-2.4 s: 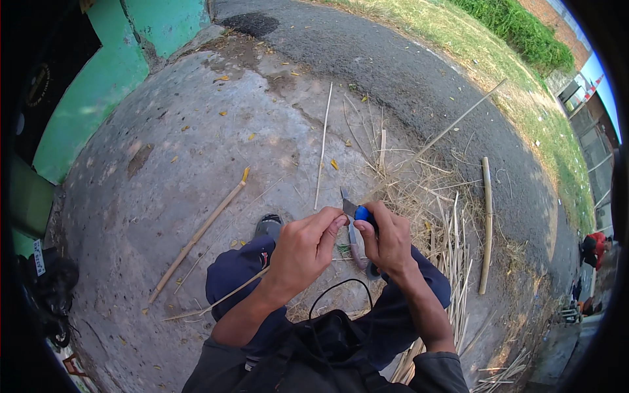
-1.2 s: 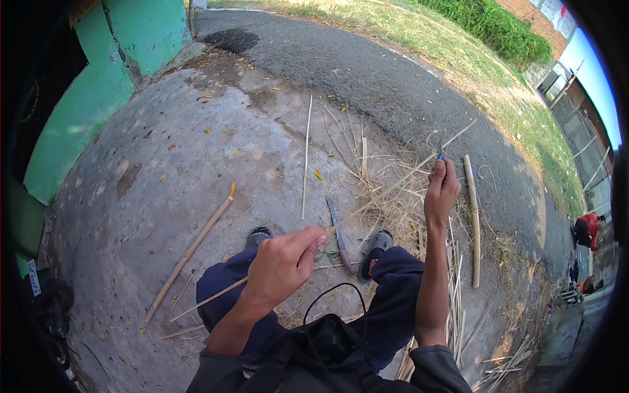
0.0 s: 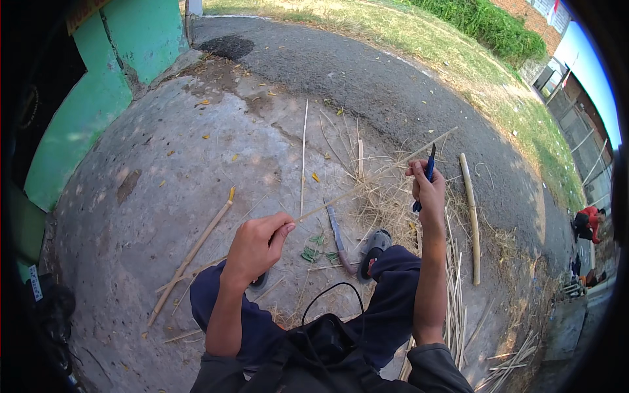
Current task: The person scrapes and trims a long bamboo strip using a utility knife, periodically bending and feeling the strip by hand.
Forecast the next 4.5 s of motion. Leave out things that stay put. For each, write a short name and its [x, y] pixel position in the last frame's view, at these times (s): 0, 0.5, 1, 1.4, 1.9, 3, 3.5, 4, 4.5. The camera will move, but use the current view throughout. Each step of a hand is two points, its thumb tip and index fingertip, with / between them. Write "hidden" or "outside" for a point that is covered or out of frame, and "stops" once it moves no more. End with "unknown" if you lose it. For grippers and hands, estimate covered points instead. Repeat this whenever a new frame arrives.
long thin bamboo strip: [322, 207] [312, 198] [343, 212] [331, 195] [329, 200] [338, 210] [323, 204] [338, 212] [312, 199]
blue utility knife: [429, 171] [458, 179] [431, 181] [342, 208] [337, 210] [420, 153] [421, 169] [435, 173] [429, 179]
left hand: [291, 227]/[288, 225] [288, 217]/[289, 218] [322, 229]/[322, 230] [316, 216]/[319, 220] [317, 217]/[316, 216] [312, 241]/[310, 239] [303, 231]/[298, 234] [311, 235]/[307, 239] [297, 221]/[293, 225]
right hand: [416, 164]/[411, 163] [444, 168]/[457, 161] [412, 169]/[409, 163] [341, 215]/[344, 202] [331, 219]/[338, 209] [418, 154]/[417, 157] [405, 156]/[407, 151] [420, 159]/[422, 156] [420, 175]/[435, 167]

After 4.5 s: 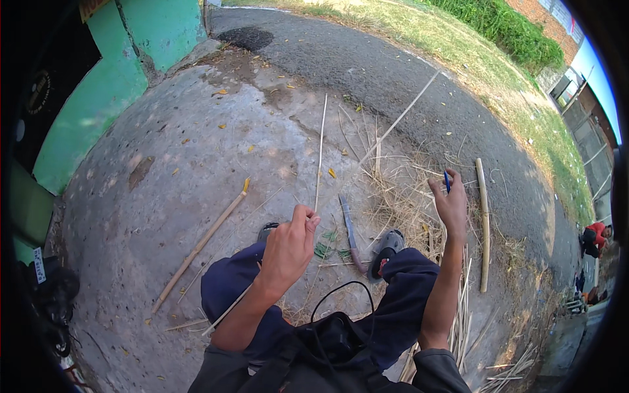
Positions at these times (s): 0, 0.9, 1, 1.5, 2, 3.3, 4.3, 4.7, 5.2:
long thin bamboo strip: [330, 196] [356, 211] [351, 207] [353, 205] [354, 198] [347, 213] [297, 194] [309, 184] [350, 204]
blue utility knife: [447, 182] [426, 190] [419, 190] [352, 219] [358, 212] [448, 153] [454, 198] [444, 166] [367, 214]
left hand: [314, 218]/[309, 222] [329, 232]/[328, 229] [331, 231]/[331, 232] [334, 229]/[333, 232] [334, 225]/[332, 225] [316, 239]/[313, 241] [256, 224]/[254, 230] [288, 212]/[286, 213] [331, 227]/[339, 228]
right hand: [439, 178]/[454, 170] [401, 182]/[397, 177] [401, 184]/[398, 175] [346, 231]/[352, 215] [352, 221]/[360, 210] [446, 156]/[444, 159] [458, 192]/[454, 202] [444, 169]/[441, 170] [362, 224]/[366, 210]

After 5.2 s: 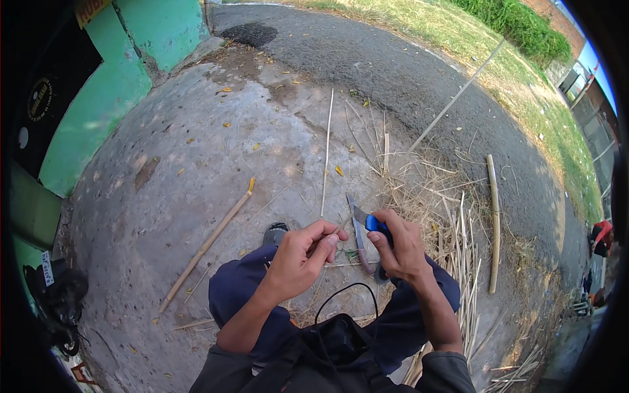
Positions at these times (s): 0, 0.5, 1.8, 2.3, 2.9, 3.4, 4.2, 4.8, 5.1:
long thin bamboo strip: [354, 213] [358, 212] [359, 211] [359, 211] [358, 211] [358, 208] [337, 220] [339, 219] [321, 216]
blue utility knife: [372, 223] [360, 228] [358, 230] [355, 230] [358, 228] [362, 224] [507, 173] [484, 179] [508, 193]
left hand: [333, 238]/[342, 239] [336, 237]/[340, 237] [335, 235]/[341, 233] [336, 236]/[340, 238] [335, 237]/[342, 237] [335, 236]/[342, 236] [282, 251]/[288, 255] [280, 243]/[286, 245] [261, 238]/[267, 240]
right hand: [366, 234]/[372, 218] [356, 239]/[362, 225] [353, 242]/[359, 227] [351, 241]/[358, 228] [356, 237]/[360, 223] [356, 232]/[364, 220] [506, 172]/[501, 175] [472, 165]/[473, 161] [502, 175]/[500, 174]

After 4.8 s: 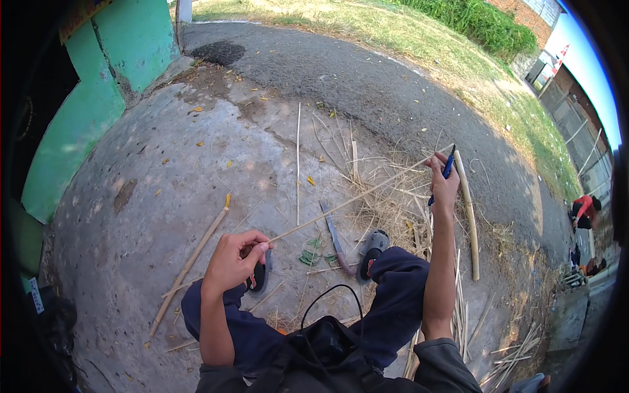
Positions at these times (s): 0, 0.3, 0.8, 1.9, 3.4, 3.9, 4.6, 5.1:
long thin bamboo strip: [314, 219] [298, 217] [259, 205] [288, 199] [303, 198] [322, 174] [315, 89] [313, 167]
blue utility knife: [447, 169] [473, 180] [450, 174] [404, 187] [471, 187] [498, 205] [480, 195] [495, 205]
left hand: [262, 246]/[267, 247] [244, 242]/[249, 244] [231, 222]/[232, 220] [251, 213]/[248, 212] [218, 224]/[210, 221] [173, 213]/[164, 216] [185, 196]/[180, 216] [166, 203]/[154, 205]
right hand: [434, 158]/[435, 155] [466, 165]/[464, 164] [443, 171]/[446, 162] [390, 189]/[398, 187] [457, 186]/[460, 181] [491, 194]/[492, 191] [470, 184]/[473, 182] [485, 192]/[487, 190]

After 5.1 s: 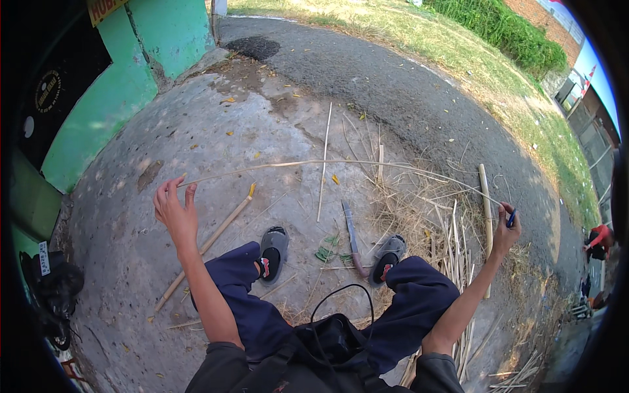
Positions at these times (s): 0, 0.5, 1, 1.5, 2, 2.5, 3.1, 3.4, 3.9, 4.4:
long thin bamboo strip: [336, 161] [358, 101] [311, 181] [306, 227] [314, 230] [314, 231] [307, 235] [307, 235] [306, 257] [303, 245]
blue utility knife: [511, 219] [504, 217] [459, 199] [450, 196] [367, 199] [358, 205] [350, 211] [352, 208] [450, 157] [398, 181]
left hand: [192, 182]/[180, 183] [197, 184]/[188, 197] [305, 205]/[296, 174] [325, 227]/[322, 222] [336, 217]/[333, 216] [335, 211]/[336, 210] [330, 218]/[334, 229] [329, 218]/[331, 229] [331, 240]/[329, 247] [324, 219]/[323, 224]
right hand: [503, 205]/[505, 203] [494, 198]/[497, 200] [438, 196]/[443, 192] [425, 192]/[428, 186] [364, 206]/[371, 200] [354, 212]/[361, 204] [344, 218]/[353, 212] [344, 214]/[354, 209] [449, 161]/[446, 170] [395, 187]/[398, 192]

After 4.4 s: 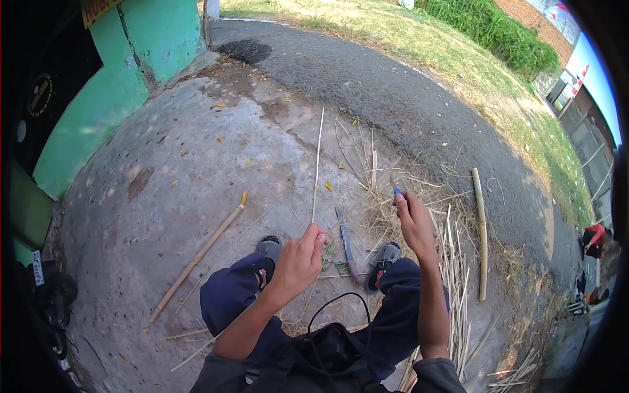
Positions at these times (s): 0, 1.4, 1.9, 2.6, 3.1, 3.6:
long thin bamboo strip: [303, 261] [305, 262] [306, 255] [310, 268] [306, 265] [300, 282]
blue utility knife: [398, 193] [387, 204] [351, 227] [443, 182] [426, 192] [398, 207]
left hand: [323, 235]/[322, 240] [328, 236]/[328, 240] [328, 236]/[328, 239] [336, 249]/[333, 250] [332, 247]/[328, 248] [348, 244]/[345, 234]
right hand: [395, 199]/[397, 203] [389, 205]/[386, 205] [346, 233]/[354, 229] [444, 174]/[437, 184] [409, 184]/[406, 180] [373, 212]/[373, 206]

